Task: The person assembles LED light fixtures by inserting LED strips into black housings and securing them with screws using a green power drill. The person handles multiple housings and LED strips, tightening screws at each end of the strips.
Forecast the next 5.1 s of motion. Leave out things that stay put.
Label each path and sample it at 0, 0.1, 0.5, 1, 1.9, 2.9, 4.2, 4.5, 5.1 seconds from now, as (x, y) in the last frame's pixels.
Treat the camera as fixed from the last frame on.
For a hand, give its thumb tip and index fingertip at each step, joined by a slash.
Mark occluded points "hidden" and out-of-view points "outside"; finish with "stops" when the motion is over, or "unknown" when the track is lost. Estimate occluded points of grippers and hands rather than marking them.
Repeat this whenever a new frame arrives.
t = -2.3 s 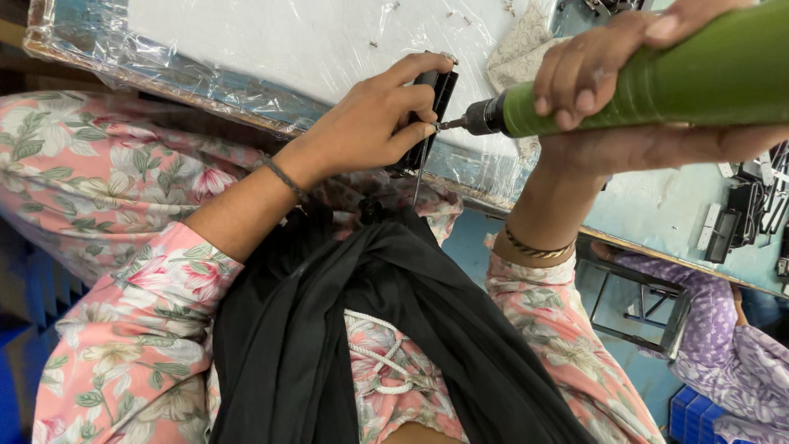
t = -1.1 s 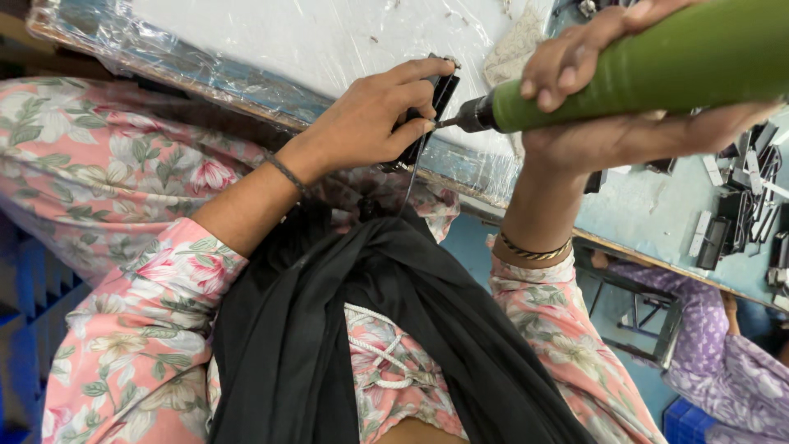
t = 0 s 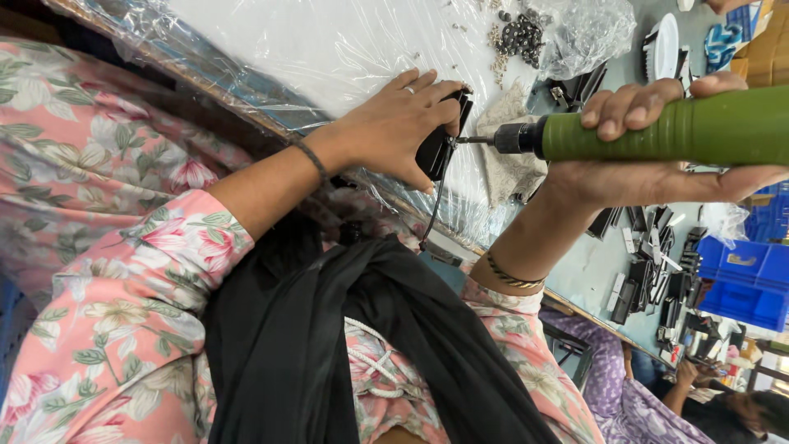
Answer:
green power drill: (653, 131) (652, 132) (646, 131) (641, 136) (652, 135) (632, 151) hidden hidden hidden
black housing with wire: (444, 136) (444, 138) (445, 139) (442, 134) (449, 134) (462, 146) (466, 136) (466, 139) (471, 146)
left hand: (424, 188)/(447, 127) (424, 188)/(446, 130) (438, 189)/(460, 121) (440, 152)/(454, 134) (448, 172)/(460, 127) (428, 199)/(484, 116) (445, 192)/(488, 101) (444, 192)/(484, 104) (442, 192)/(476, 110)
right hand: (762, 191)/(708, 90) (761, 187)/(703, 88) (758, 186)/(699, 94) (749, 193)/(692, 100) (765, 194)/(709, 102) (766, 212)/(665, 125) (596, 107)/(589, 109) (479, 154)/(479, 140) (482, 152)/(488, 143)

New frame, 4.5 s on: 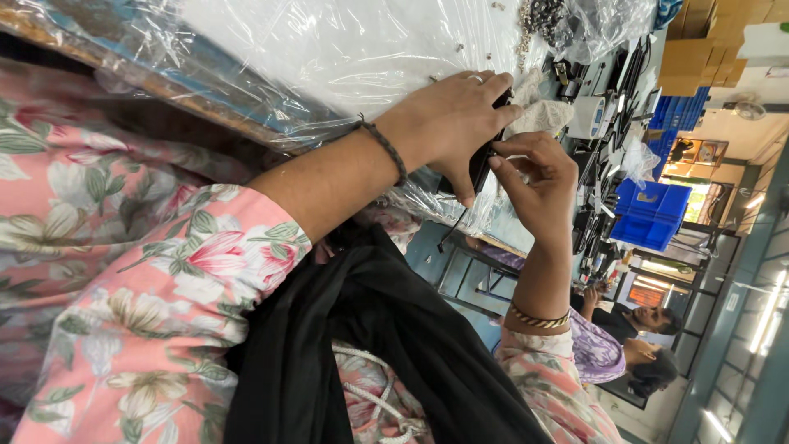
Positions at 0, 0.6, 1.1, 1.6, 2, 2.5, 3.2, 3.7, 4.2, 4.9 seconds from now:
green power drill: hidden hidden hidden hidden hidden (633, 215) (606, 206) (601, 201) (623, 203) (634, 202)
black housing with wire: (487, 146) (491, 154) (489, 155) (484, 157) (478, 152) (474, 160) stops
left hand: (459, 201)/(510, 110) (459, 202)/(503, 116) (458, 199)/(504, 115) (460, 213)/(518, 136) (472, 171)/(481, 150) (467, 177)/(473, 157) (467, 172)/(467, 158) (471, 174)/(473, 157) (466, 162)/(473, 156) (467, 157)/(474, 151)
right hand: (497, 163)/(501, 148) (499, 160)/(506, 151) (499, 164)/(507, 157) (577, 192)/(577, 183) (682, 236)/(668, 201) (681, 274)/(670, 212) (638, 266)/(620, 210) (629, 256)/(607, 206) (646, 263)/(626, 196) (658, 254)/(631, 193)

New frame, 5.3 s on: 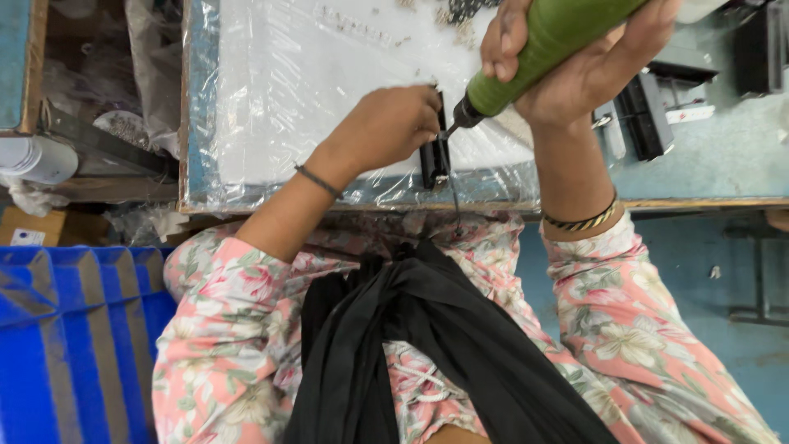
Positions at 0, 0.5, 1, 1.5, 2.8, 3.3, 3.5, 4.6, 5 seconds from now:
green power drill: (549, 39) outside (528, 60) (549, 59) (572, 48) (544, 78) (539, 75) outside outside
black housing with wire: (433, 138) (429, 146) (431, 151) (416, 145) (437, 156) (435, 156) (435, 156) (429, 168) (454, 158)
left hand: (428, 138)/(430, 135) (423, 137)/(429, 136) (423, 144)/(426, 134) (416, 163)/(414, 142) (453, 218)/(431, 111) (452, 215)/(428, 108) (453, 216)/(428, 109) (441, 207)/(433, 143) (469, 193)/(438, 89)
right hand: (683, 29)/(535, 33) outside (684, 5)/(533, 26) (755, 17)/(564, 15) outside (738, 89)/(558, 35) (737, 74)/(549, 34) outside unknown

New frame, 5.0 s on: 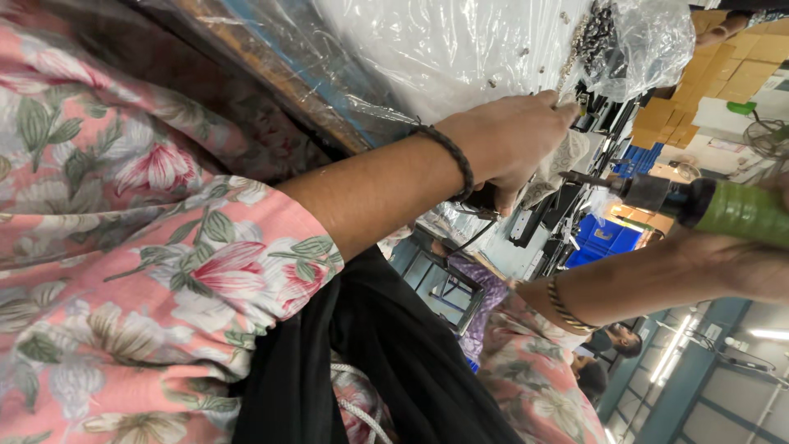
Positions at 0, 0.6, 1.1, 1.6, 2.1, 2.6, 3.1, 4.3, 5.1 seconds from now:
green power drill: (714, 230) (729, 229) (701, 239) (682, 229) (598, 242) (497, 213) (484, 207) (490, 212) (523, 209)
black housing with wire: (505, 170) (515, 171) (510, 173) (521, 160) (522, 142) (526, 141) (534, 140) (549, 149) (504, 147)
left hand: (493, 210)/(561, 111) (501, 215)/(552, 110) (495, 214)/(554, 109) (502, 203)/(554, 127) (491, 207)/(547, 136) (484, 202)/(551, 118) (510, 200)/(547, 104) (550, 199)/(551, 106) (495, 166)/(510, 141)

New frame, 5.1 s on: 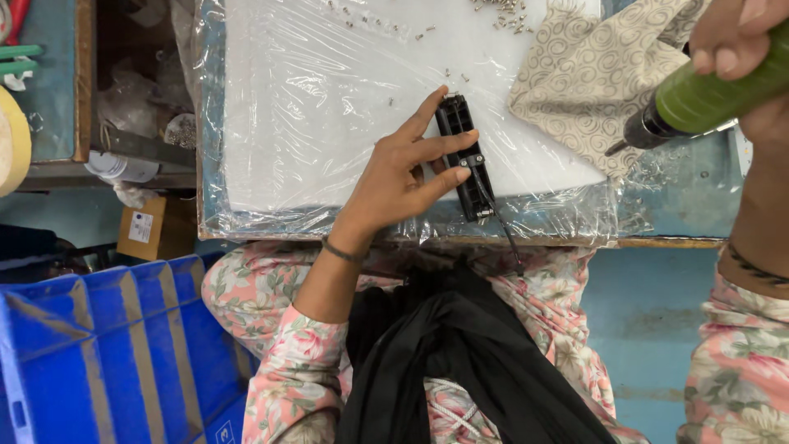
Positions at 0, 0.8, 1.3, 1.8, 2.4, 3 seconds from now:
green power drill: (721, 86) (674, 98) (613, 58) (601, 49) (576, 80) (559, 88)
left hand: (468, 177)/(473, 141) (478, 170)/(485, 140) (481, 181)/(484, 141) (486, 186)/(481, 139) (482, 203)/(479, 137) (484, 210)/(484, 136)
right hand: (773, 61)/(742, 50) (775, 85)/(693, 84) outside/(624, 39) outside/(612, 40) (778, 155)/(569, 25) (654, 133)/(542, 6)

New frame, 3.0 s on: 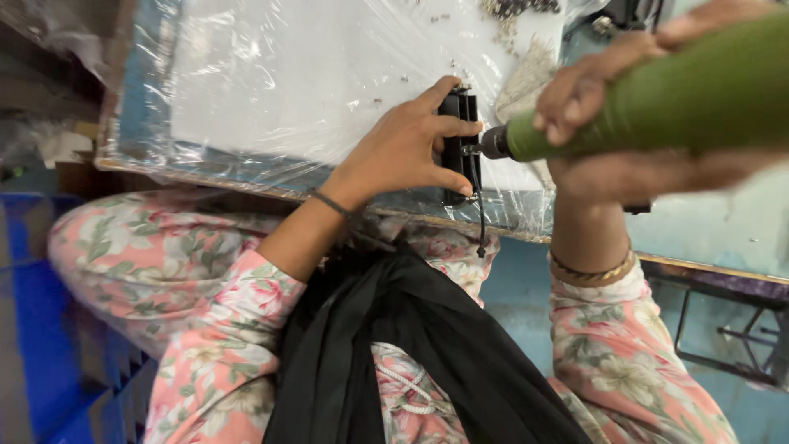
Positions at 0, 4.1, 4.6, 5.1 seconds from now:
black housing with wire: (460, 144) hidden (607, 161) (624, 167)
beige patterned cloth: (528, 89) (528, 89) (527, 97) (516, 17)
left hand: (464, 199)/(475, 132) (446, 142)/(489, 102) (486, 163)/(515, 98) (507, 138)/outside

